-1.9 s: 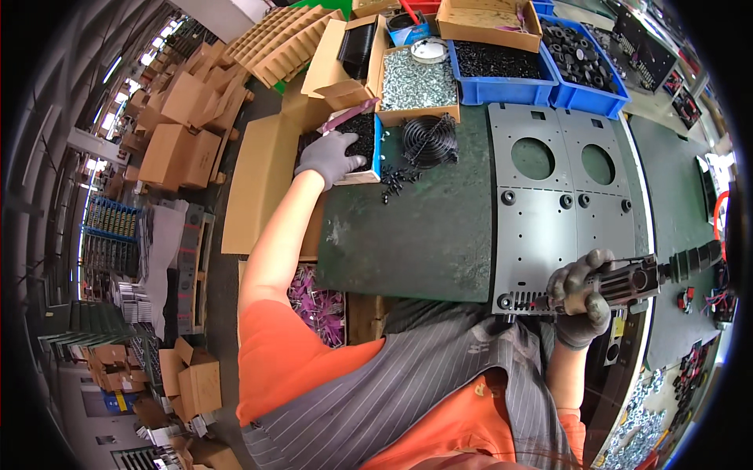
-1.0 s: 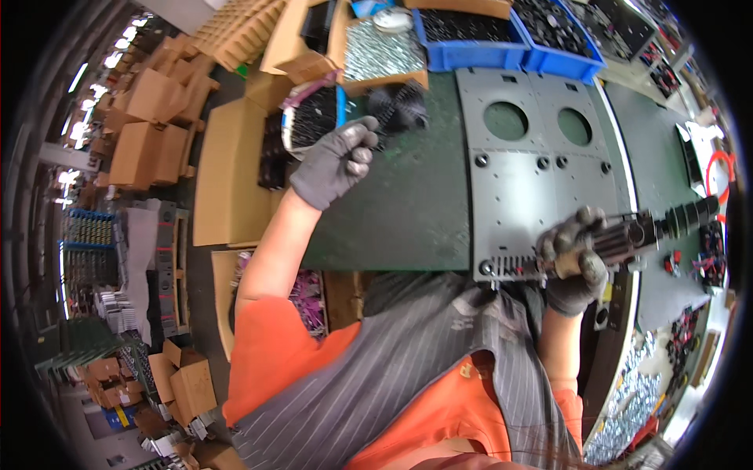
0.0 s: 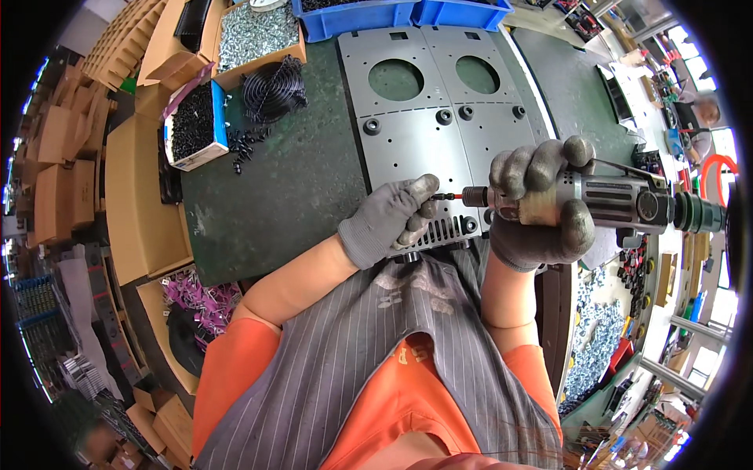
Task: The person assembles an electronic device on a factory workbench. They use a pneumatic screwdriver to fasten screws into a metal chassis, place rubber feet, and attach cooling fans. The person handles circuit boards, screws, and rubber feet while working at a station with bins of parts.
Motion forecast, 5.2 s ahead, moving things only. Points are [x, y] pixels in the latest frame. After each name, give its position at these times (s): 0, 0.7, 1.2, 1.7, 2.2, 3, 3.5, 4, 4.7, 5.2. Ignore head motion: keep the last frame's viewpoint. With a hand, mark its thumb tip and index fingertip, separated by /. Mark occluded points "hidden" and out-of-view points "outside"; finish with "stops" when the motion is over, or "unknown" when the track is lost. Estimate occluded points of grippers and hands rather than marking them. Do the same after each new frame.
pneumatic screwdriver: [600, 201] [552, 54] [518, 23] [519, 16] [619, 204] [624, 176] [599, 74] [580, 53] [586, 49] [614, 267]
left hand: [419, 173]/[420, 212] [402, 182]/[413, 165] [415, 176]/[434, 175] [411, 174]/[421, 159] [422, 160]/[429, 197] [448, 153]/[455, 184] [426, 142]/[445, 160] [423, 147]/[445, 164] [418, 142]/[438, 154] [413, 144]/[433, 152]
right hand: [579, 220]/[575, 137] [514, 51]/[519, 35] [466, 46]/[471, 31] [473, 38]/[478, 19] [583, 222]/[594, 143] [601, 176]/[599, 127] [566, 65]/[574, 56] [547, 53]/[554, 46] [553, 47]/[555, 38] [593, 253]/[610, 243]

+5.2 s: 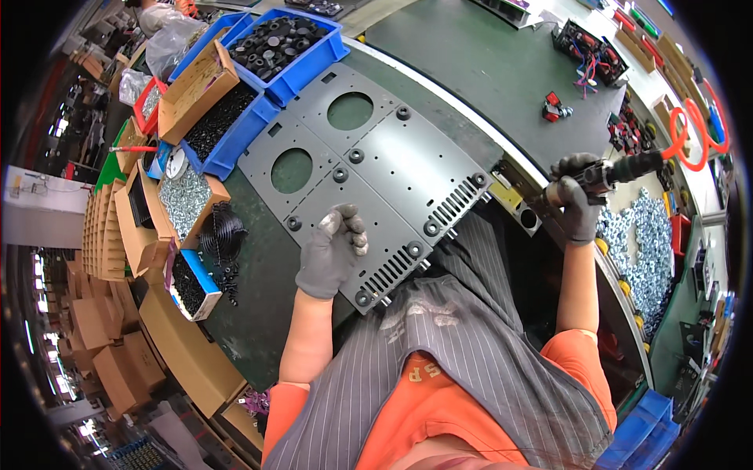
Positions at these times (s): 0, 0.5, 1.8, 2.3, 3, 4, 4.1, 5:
pneumatic screwdriver: [594, 180] [541, 201] [536, 196] stops
gray metal chassis: [329, 209] [329, 209] [363, 216] [277, 190] [289, 183] [319, 191] [318, 190] [299, 189]
gray metal chassis: [394, 150] [394, 150] [464, 149] [446, 137] [420, 120] [388, 130] [387, 129] [342, 88]
left hand: [331, 215]/[350, 208] [338, 264]/[328, 250] [273, 184]/[296, 176] [127, 145]/[127, 138] [254, 218]/[256, 213] [345, 270]/[339, 255] [339, 268]/[335, 254] [312, 241]/[306, 231]
right hand: [565, 182]/[577, 158] [530, 204]/[539, 178] [346, 98]/[331, 53] unknown

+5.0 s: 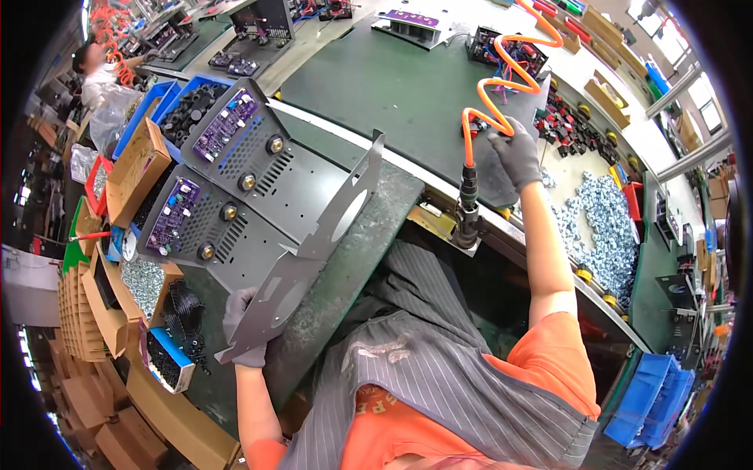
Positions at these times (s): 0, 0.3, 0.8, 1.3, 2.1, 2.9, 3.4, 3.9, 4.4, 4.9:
red rocker switch: hidden hidden [488, 162] [366, 173] [370, 168] [356, 170] [357, 168] [360, 172] [353, 172] [353, 172]
red rocker switch: hidden hidden hidden hidden hidden hidden hidden [401, 236] [278, 304] [276, 287]
left hand: [264, 304]/[256, 296] [232, 287]/[228, 276] [264, 192]/[269, 180] [364, 188]/[327, 185] [362, 181]/[332, 187] [356, 184]/[320, 189] [355, 183]/[324, 187] [343, 188]/[312, 190] [283, 312]/[246, 301] [288, 286]/[271, 285]
right hand: [496, 133]/[497, 119] [466, 138]/[468, 124] [490, 174]/[488, 157] [375, 182]/[365, 159] [377, 182]/[386, 150] [494, 134]/[495, 113] [470, 118]/[460, 106] [415, 241]/[421, 211] [292, 303]/[278, 282] [301, 273]/[287, 224]

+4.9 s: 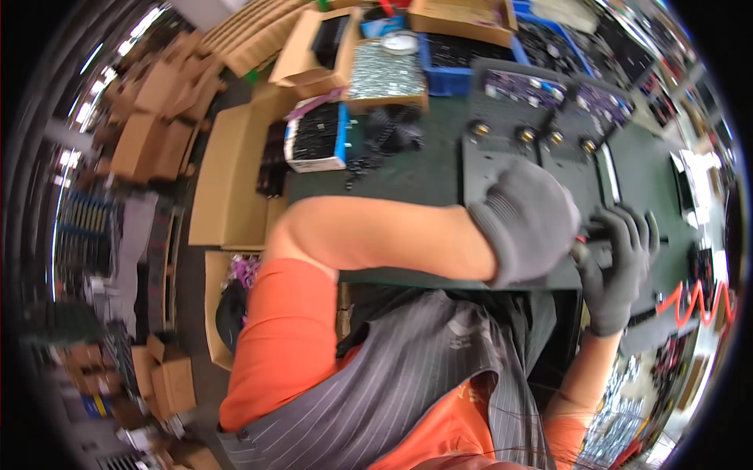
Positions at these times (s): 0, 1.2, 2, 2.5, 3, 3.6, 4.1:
black cooling fan: hidden hidden [275, 186] [215, 150] [506, 206] [521, 210] [521, 210]
black cooling fan: hidden hidden [281, 184] [237, 149] [508, 197] [572, 213] [580, 220]
left hand: [558, 240]/[541, 222] [279, 204]/[266, 200] [284, 193]/[269, 191] [225, 153]/[215, 149] [507, 174]/[491, 162] [569, 194]/[558, 181] [577, 203]/[570, 193]
right hand: [573, 246]/[604, 214] [618, 223]/[612, 230] [624, 220]/[621, 226] [617, 237]/[612, 240] [647, 350]/[655, 330] [633, 333]/[634, 315] [623, 320]/[620, 304]

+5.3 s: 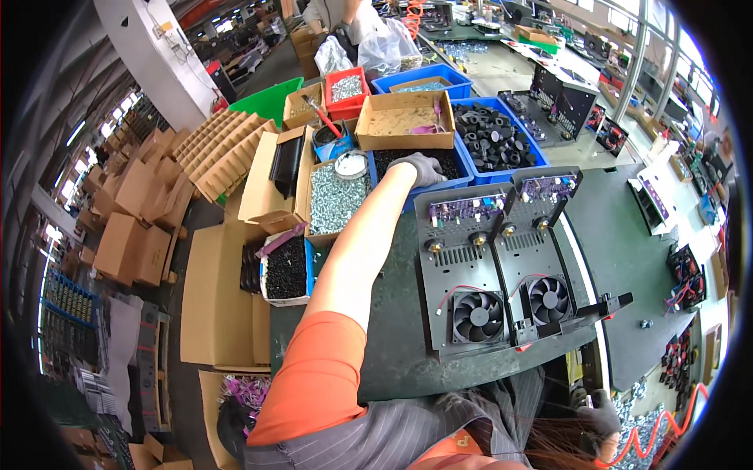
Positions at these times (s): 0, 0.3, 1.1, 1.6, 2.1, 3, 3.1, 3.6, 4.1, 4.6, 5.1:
pneumatic screwdriver: [582, 399] [581, 402] [579, 416] [583, 426] [559, 419] [507, 431] [507, 429] [504, 427] [500, 420] stops
round wire fan grille: hidden hidden hidden hidden hidden hidden hidden hidden hidden [362, 253] [368, 358]
left hand: [445, 182]/[437, 169] [445, 185]/[431, 177] [414, 186]/[410, 180] [393, 138]/[398, 138] [374, 168]/[384, 161] [481, 355]/[494, 360] [481, 353]/[494, 359] [488, 359]/[493, 365] [436, 358]/[446, 383] [363, 278]/[351, 242] [357, 335]/[349, 333]
right hand: [580, 413]/[591, 396] [578, 414]/[590, 397] [577, 416]/[583, 394] [584, 433]/[583, 412] [551, 454]/[559, 420] [503, 467]/[504, 429] [503, 465]/[504, 428] [500, 462]/[503, 427] [495, 456]/[497, 419] [497, 449]/[499, 417] [498, 457]/[500, 419]

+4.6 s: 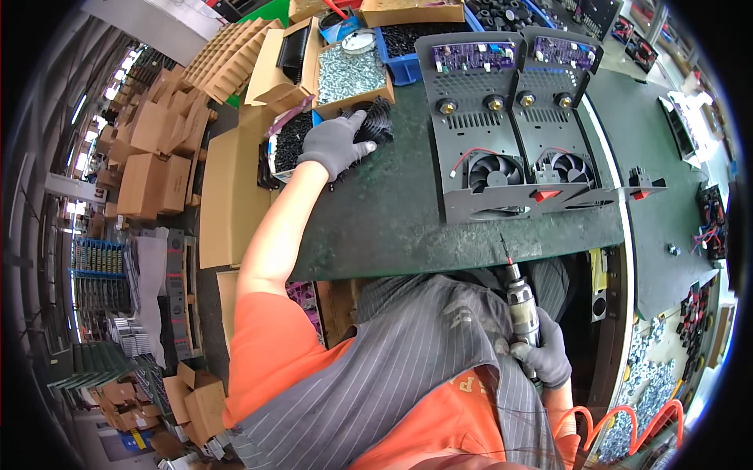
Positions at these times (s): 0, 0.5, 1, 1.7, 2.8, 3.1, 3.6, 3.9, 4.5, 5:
pneumatic screwdriver: [524, 315] [524, 319] [553, 334] [616, 295] [619, 292] [623, 294] [627, 317] [627, 316] [626, 301] [580, 298]
black cooling fan: [566, 169] [566, 169] [566, 169] [566, 169] [573, 179] [582, 197] [590, 198] [590, 205] [587, 208] [582, 193]
round wire fan grille: [372, 122] [372, 219] [516, 248] [583, 213] hidden hidden [598, 237] [601, 240] hidden hidden
left hand: [373, 146]/[360, 113] [359, 189]/[352, 191] [504, 250]/[483, 246] [562, 233]/[555, 220] [556, 164]/[545, 153] [576, 203]/[558, 189] [604, 191]/[583, 202] [611, 193]/[592, 203] [610, 200]/[595, 208] [573, 194]/[565, 193]
right hand: [512, 352]/[517, 314] [512, 360]/[518, 316] [535, 377]/[548, 325] [603, 332]/[607, 299] [613, 326]/[607, 290] [616, 331]/[610, 295] [622, 340]/[617, 312] [622, 340]/[618, 313] [617, 329]/[612, 294] [568, 321]/[573, 293]

